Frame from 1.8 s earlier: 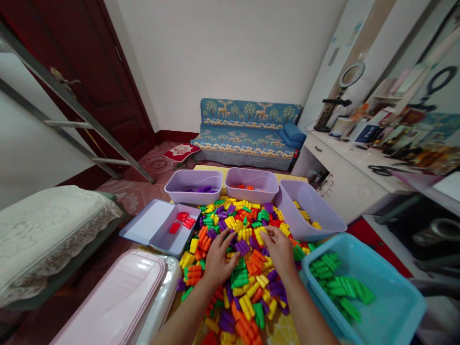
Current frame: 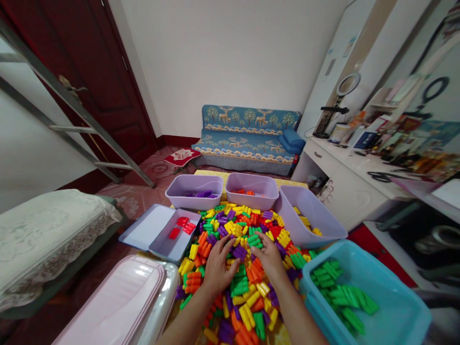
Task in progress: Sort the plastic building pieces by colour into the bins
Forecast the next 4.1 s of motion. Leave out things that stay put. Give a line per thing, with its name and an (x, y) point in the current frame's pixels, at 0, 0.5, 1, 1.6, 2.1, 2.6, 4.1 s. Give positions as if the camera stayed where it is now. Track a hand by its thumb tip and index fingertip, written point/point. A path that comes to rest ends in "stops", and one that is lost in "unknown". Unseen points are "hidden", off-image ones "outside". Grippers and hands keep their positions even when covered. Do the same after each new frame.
green building piece: (255, 241) (253, 247) (319, 252) hidden hidden hidden hidden
left hand: (237, 259)/(236, 239) (237, 258)/(237, 239) (237, 259)/(237, 239) (237, 259)/(236, 239) (235, 256)/(237, 240) (227, 236)/(236, 223) (231, 242)/(234, 231)
right hand: (252, 246)/(253, 233) (252, 249)/(255, 250) (319, 254)/(314, 253) (266, 286)/(272, 266) (242, 252)/(246, 234) (244, 251)/(245, 234) (249, 251)/(247, 233)

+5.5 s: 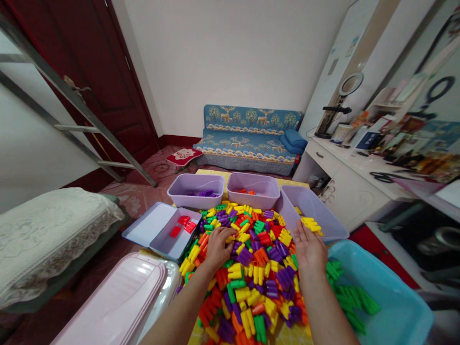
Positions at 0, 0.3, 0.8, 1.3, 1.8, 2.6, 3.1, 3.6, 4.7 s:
yellow building piece: hidden hidden hidden hidden hidden (242, 240) (302, 217) hidden hidden
left hand: (230, 243)/(238, 234) (230, 243)/(238, 233) (230, 243)/(238, 234) (230, 243)/(238, 233) (230, 242)/(232, 230) (237, 236)/(243, 234) (241, 254)/(242, 237) (239, 252)/(241, 244) (239, 252)/(241, 244)
right hand: (307, 228)/(311, 232) (308, 228)/(310, 232) (310, 229)/(309, 232) (310, 227)/(309, 224) (250, 248)/(250, 236) (244, 247)/(243, 237) (300, 224)/(302, 223) (259, 250)/(257, 240) (261, 239)/(262, 236)

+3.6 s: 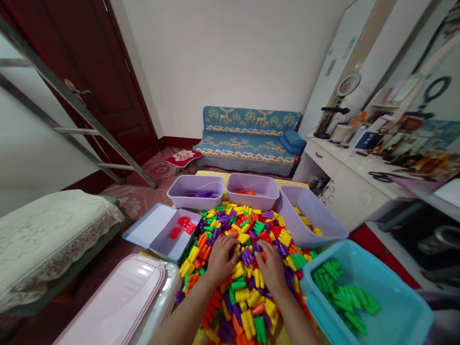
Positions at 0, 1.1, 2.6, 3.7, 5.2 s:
red building piece: hidden hidden (257, 246) (229, 238) (184, 219)
left hand: (239, 253)/(241, 245) (239, 253)/(240, 245) (238, 255)/(239, 238) (230, 238)/(230, 236) (215, 231)/(215, 224)
right hand: (258, 250)/(256, 241) (261, 240)/(262, 237) (259, 250)/(255, 239) (247, 250)/(240, 248) (247, 252)/(239, 251)

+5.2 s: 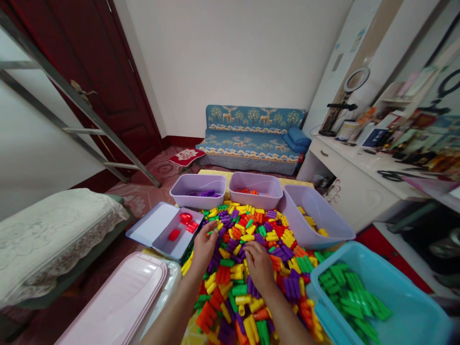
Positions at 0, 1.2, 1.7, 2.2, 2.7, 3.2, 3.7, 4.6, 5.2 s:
green building piece: hidden hidden hidden hidden hidden hidden hidden (258, 232) (320, 244)
left hand: (216, 231)/(217, 223) (230, 238)/(237, 240) (226, 243)/(236, 230) (231, 235)/(233, 230) (226, 226)/(222, 236) (233, 222)/(227, 226) (226, 214)/(225, 210) (231, 245)/(236, 240) (231, 245)/(235, 240)
right hand: (249, 252)/(242, 251) (252, 252)/(246, 241) (252, 254)/(244, 243) (251, 255)/(243, 243) (250, 254)/(243, 244) (251, 255)/(244, 244) (250, 254)/(243, 244) (260, 235)/(258, 225) (314, 245)/(311, 246)

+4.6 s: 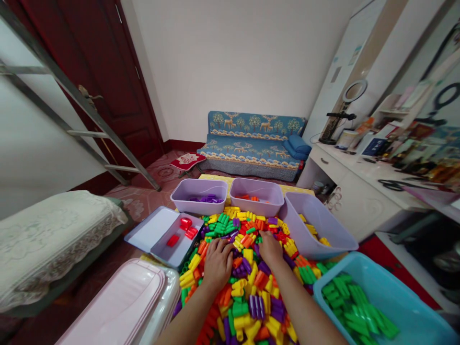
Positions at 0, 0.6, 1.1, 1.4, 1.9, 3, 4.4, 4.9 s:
green building piece: (259, 240) (323, 254) hidden hidden hidden hidden hidden hidden
orange building piece: hidden hidden hidden hidden hidden (254, 251) (258, 190) hidden
left hand: (231, 252)/(236, 248) (231, 253)/(236, 248) (231, 253)/(236, 247) (231, 253)/(236, 247) (231, 254)/(232, 237) (233, 255)/(237, 243) stops
right hand: (261, 243)/(259, 232) (316, 255)/(314, 256) (315, 259)/(311, 256) (258, 231)/(260, 224) (241, 248)/(237, 239) (258, 255)/(253, 246) (269, 208)/(272, 200) (280, 334)/(291, 304)

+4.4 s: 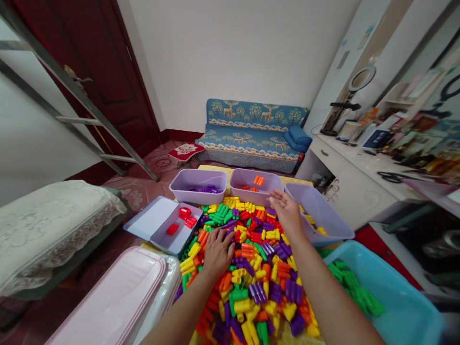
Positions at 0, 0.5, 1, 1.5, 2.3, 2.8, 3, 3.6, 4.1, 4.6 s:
handful of mixed building pieces: hidden hidden (245, 326) (245, 326) (238, 327) (251, 250) (247, 245) (247, 245) (247, 245) hidden
left hand: (233, 243)/(236, 232) (234, 243)/(237, 232) (233, 244)/(233, 236) (219, 288)/(227, 265) outside/(229, 306) (248, 257)/(246, 227) (233, 252)/(236, 229) (226, 273)/(228, 258) (238, 242)/(241, 225) (226, 237)/(228, 223)
right hand: (270, 198)/(273, 191) (277, 314)/(289, 288) (236, 244)/(243, 224) outside/(275, 314) outside/(255, 305) (256, 257)/(270, 231) (264, 262)/(277, 239) (250, 269)/(252, 251) (251, 269)/(252, 250) (244, 237)/(239, 222)

